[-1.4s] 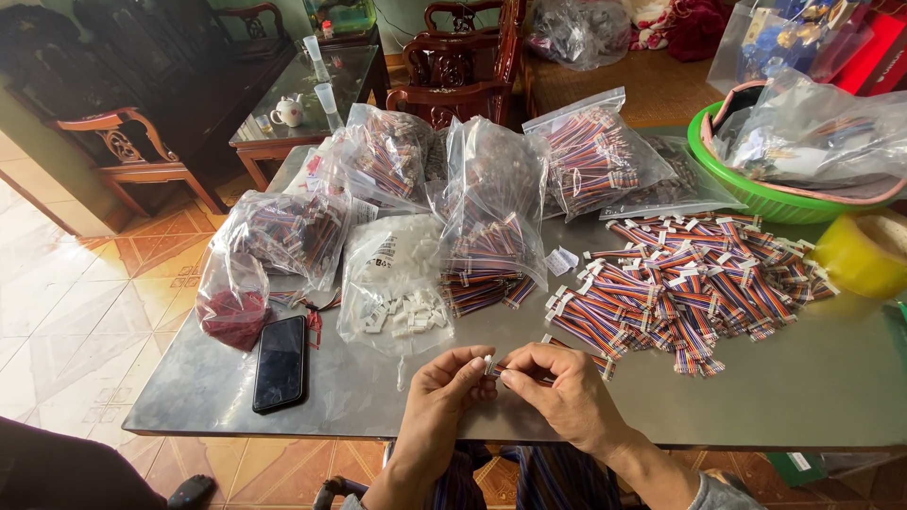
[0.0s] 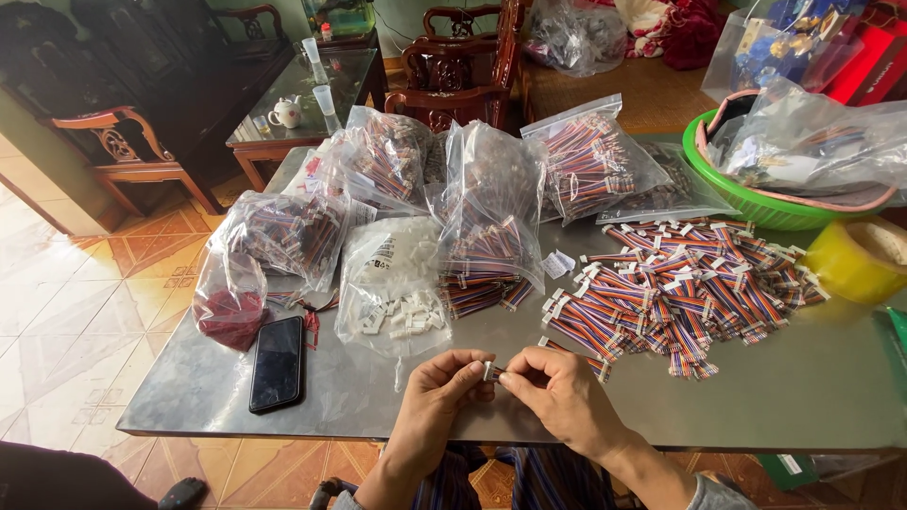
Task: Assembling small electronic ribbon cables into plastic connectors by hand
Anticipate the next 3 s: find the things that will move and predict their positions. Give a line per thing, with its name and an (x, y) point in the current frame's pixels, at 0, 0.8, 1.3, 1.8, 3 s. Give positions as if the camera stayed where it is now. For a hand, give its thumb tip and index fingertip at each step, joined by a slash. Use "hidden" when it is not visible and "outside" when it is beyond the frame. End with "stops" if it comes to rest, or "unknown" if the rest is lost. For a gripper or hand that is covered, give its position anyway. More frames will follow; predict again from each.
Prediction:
ribbon cable with white connector: (496, 373) (504, 376) (504, 376) (501, 370) (517, 350)
right hand: (503, 377)/(509, 391) (508, 375)/(511, 391) (504, 386)/(513, 397) (502, 377)/(506, 388) (519, 356)/(517, 361)

